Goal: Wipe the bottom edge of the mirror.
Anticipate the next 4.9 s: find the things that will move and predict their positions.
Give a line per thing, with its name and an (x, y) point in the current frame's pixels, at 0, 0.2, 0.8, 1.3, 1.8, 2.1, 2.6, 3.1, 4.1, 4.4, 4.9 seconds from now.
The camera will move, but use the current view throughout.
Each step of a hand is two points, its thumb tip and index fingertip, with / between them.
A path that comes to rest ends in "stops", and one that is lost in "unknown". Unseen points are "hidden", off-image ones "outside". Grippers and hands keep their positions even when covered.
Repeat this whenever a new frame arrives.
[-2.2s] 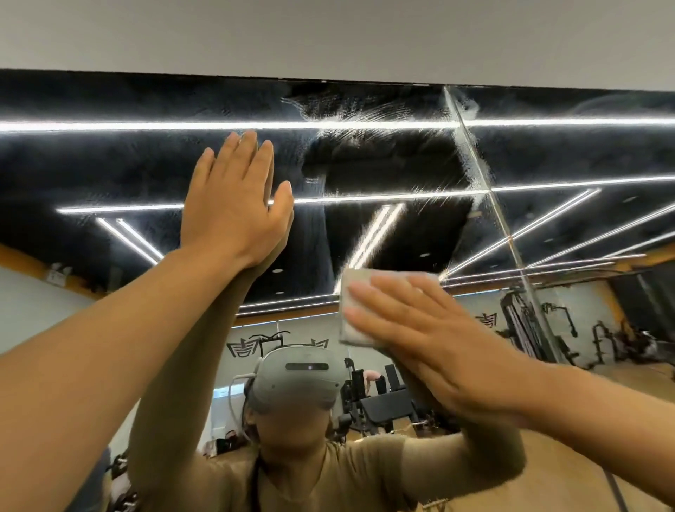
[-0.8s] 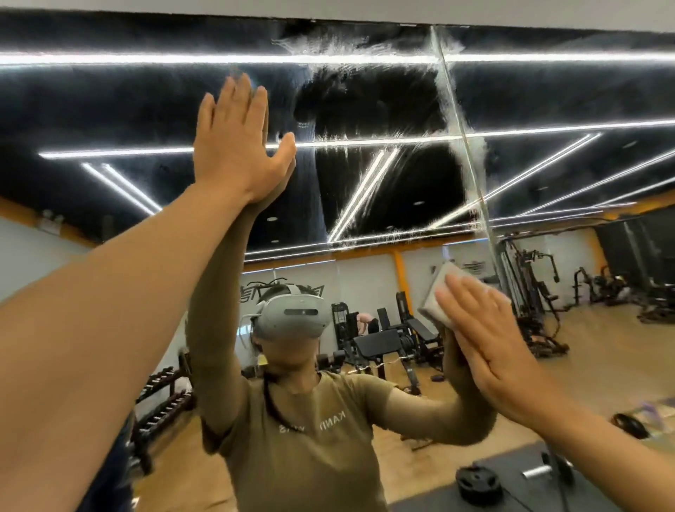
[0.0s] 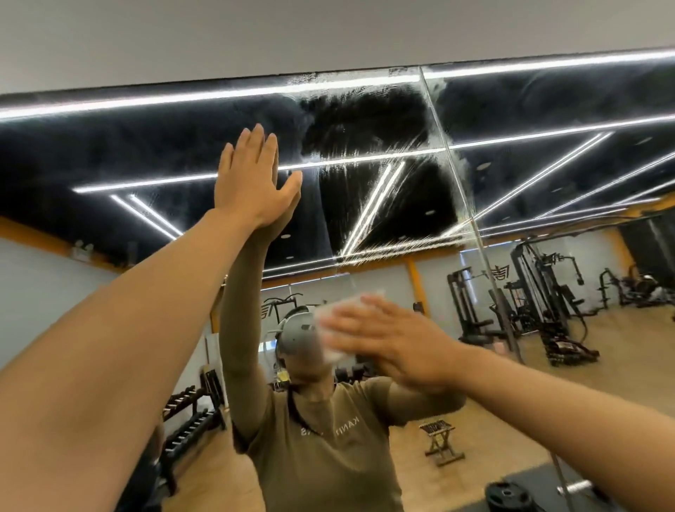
folded white cloth: (348, 325) (449, 231) (441, 377) (398, 420) (407, 241) (446, 446) (473, 258) outside (395, 439) (380, 313) outside
left hand: (295, 170)/(268, 129) (294, 172)/(269, 131) (326, 411)/(301, 353) (322, 409)/(299, 352) (323, 405)/(297, 353) (325, 405)/(295, 353) (350, 405)/(297, 354) (351, 409)/(293, 357) (336, 412)/(297, 355) stops
right hand: (365, 345)/(325, 325) (452, 249)/(438, 222) (460, 402)/(416, 374) (411, 457)/(368, 429) (405, 261)/(387, 231) (471, 470)/(422, 459) (468, 287)/(445, 252) outside (424, 449)/(376, 446) (376, 348)/(348, 312) outside

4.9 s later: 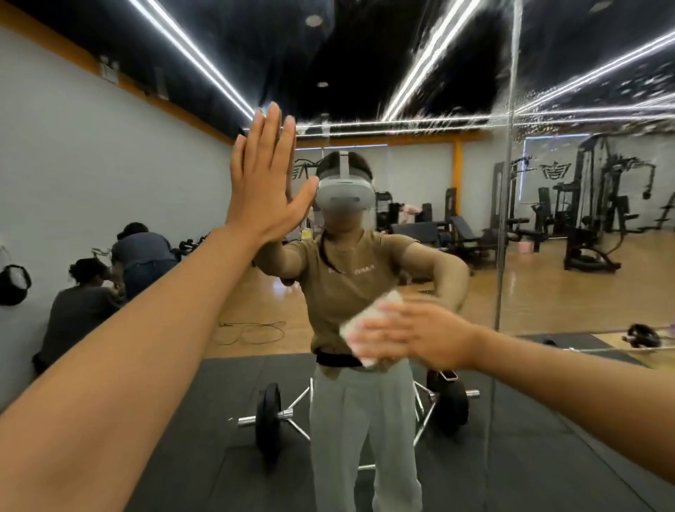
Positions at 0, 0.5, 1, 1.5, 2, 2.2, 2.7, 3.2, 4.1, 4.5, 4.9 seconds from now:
folded white cloth: (374, 327) (462, 258) (483, 210) (472, 408) (459, 224) (418, 301) (384, 330) (339, 453) (461, 452) (451, 356) (438, 477)
left hand: (314, 175)/(286, 114) (320, 178)/(288, 116) (320, 180)/(286, 116) (323, 356)/(299, 307) (312, 408)/(286, 359) (311, 408)/(286, 358) (310, 404)/(284, 359) (287, 404)/(282, 361) (319, 404)/(280, 361) (329, 438)/(293, 401) (332, 478)/(305, 443)
right hand: (399, 337)/(355, 334) (451, 287)/(440, 249) (475, 237)/(460, 196) (503, 432)/(444, 403) (453, 253)/(447, 211) (413, 332)/(398, 294) (395, 348)/(359, 325) (366, 481)/(319, 463) (489, 460)/(439, 452) (456, 377)/(436, 349) (447, 498)/(414, 478)

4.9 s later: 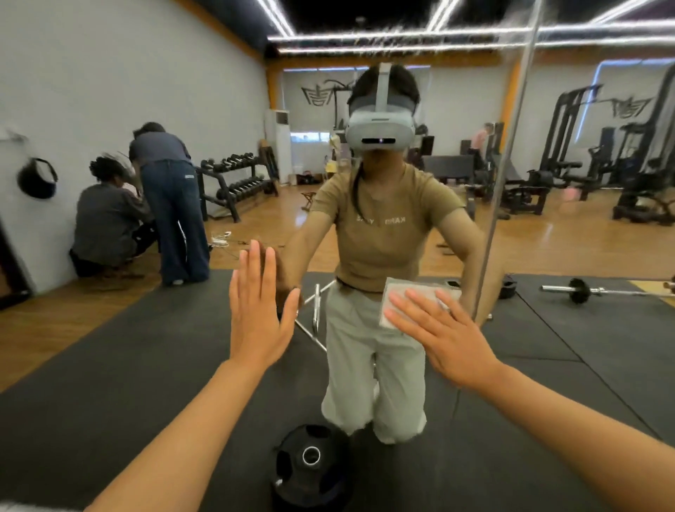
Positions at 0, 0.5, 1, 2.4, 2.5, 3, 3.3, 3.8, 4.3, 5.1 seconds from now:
folded white cloth: (418, 305) (440, 217) (383, 282) (340, 377) (349, 354) (406, 374) (400, 416) (375, 403) (380, 329) (369, 364)
left hand: (295, 287)/(265, 245) (295, 286)/(268, 246) (296, 292)/(269, 249) (275, 294)/(263, 256) (284, 299)/(264, 256) (317, 307)/(264, 254) (316, 304)/(264, 256) (316, 304)/(263, 256) (315, 307)/(264, 256) (284, 376)/(260, 333)
right hand: (425, 328)/(390, 302) (427, 240)/(413, 205) (393, 296)/(354, 279) (347, 394)/(320, 383) (362, 365)/(329, 358) (408, 388)/(389, 369) (407, 426)/(380, 412) (376, 419)/(360, 399) (370, 349)/(361, 317) (376, 376)/(351, 358)

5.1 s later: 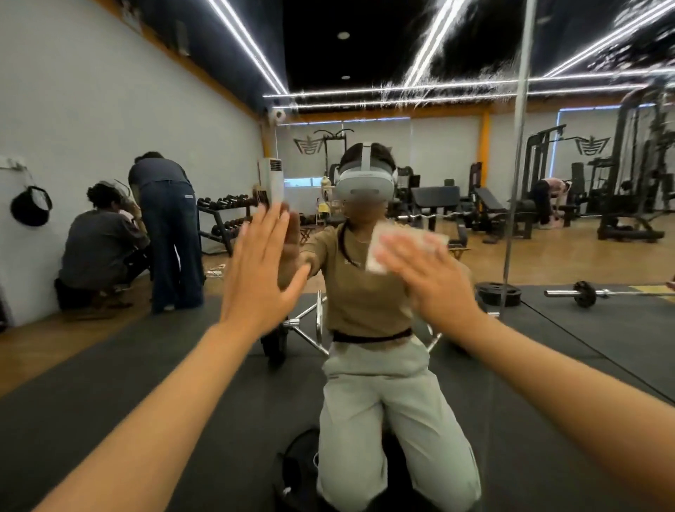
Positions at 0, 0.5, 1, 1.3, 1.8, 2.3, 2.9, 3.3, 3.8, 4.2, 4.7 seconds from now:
folded white cloth: (404, 250) (393, 447) (471, 275) (446, 462) (466, 353) (359, 458) (340, 351) (356, 472) (355, 502) (402, 445) outside
left hand: (308, 262)/(281, 210) (326, 401)/(293, 356) (335, 398)/(294, 357) (331, 399)/(293, 357) (329, 399)/(293, 358) (309, 405)/(293, 360) (301, 407)/(293, 363) (305, 406)/(292, 363) (315, 396)/(292, 361) stops
right hand: (411, 271)/(384, 239) (414, 472)/(373, 453) (465, 293)/(466, 264) (452, 492)/(434, 446) (455, 370)/(461, 337) (381, 479)/(341, 460) (346, 372)/(318, 347) (375, 488)/(334, 466) outside/(335, 488) (402, 465)/(398, 430) (394, 502)/(431, 494)

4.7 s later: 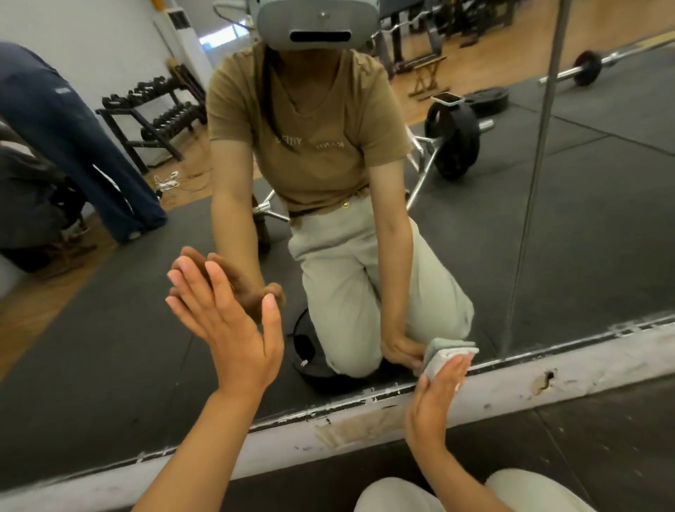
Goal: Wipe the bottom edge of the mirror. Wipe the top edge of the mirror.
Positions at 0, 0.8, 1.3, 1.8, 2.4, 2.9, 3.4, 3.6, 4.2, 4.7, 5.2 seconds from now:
folded white cloth: (449, 361) (495, 346) (493, 167) (388, 194) (428, 274) hidden hidden hidden hidden hidden hidden
left hand: (264, 288)/(201, 258) (262, 289)/(198, 255) (267, 293)/(206, 256) (266, 312)/(216, 257) (291, 396)/(255, 320) unknown
right hand: (408, 360)/(448, 341) (466, 348)/(519, 338) (462, 192)/(492, 140) (391, 213)/(351, 201) (472, 287)/(421, 267) unknown

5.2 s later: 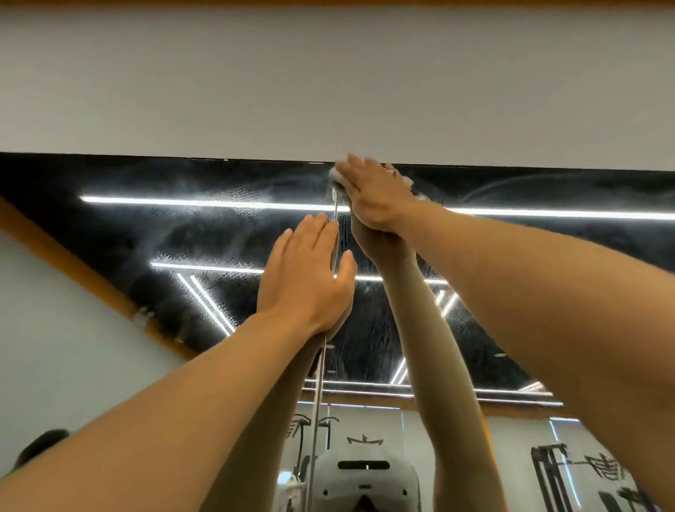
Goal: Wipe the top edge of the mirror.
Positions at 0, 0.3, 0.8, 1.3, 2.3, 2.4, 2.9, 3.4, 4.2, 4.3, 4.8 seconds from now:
folded white cloth: (356, 179) (387, 184) (547, 179) (468, 254) (447, 206) (443, 189) (414, 251) (388, 282) (367, 236) (376, 293) (361, 207)
left hand: (347, 246)/(333, 207) (349, 249)/(334, 209) (347, 254)/(333, 212) (348, 256)/(335, 214) (347, 257)/(333, 215) (348, 256)/(334, 215) (348, 257)/(334, 216) (335, 248)/(332, 214) (328, 248)/(327, 209) stops
right hand: (345, 184)/(337, 166) (379, 184)/(371, 164) (537, 177)/(541, 189) (479, 268)/(443, 237) (452, 211)/(426, 187) (452, 193)/(428, 170) (424, 259)/(387, 235) (389, 302)/(347, 272) (376, 248)/(342, 229) (391, 308)/(344, 287) (362, 214)/(341, 211)

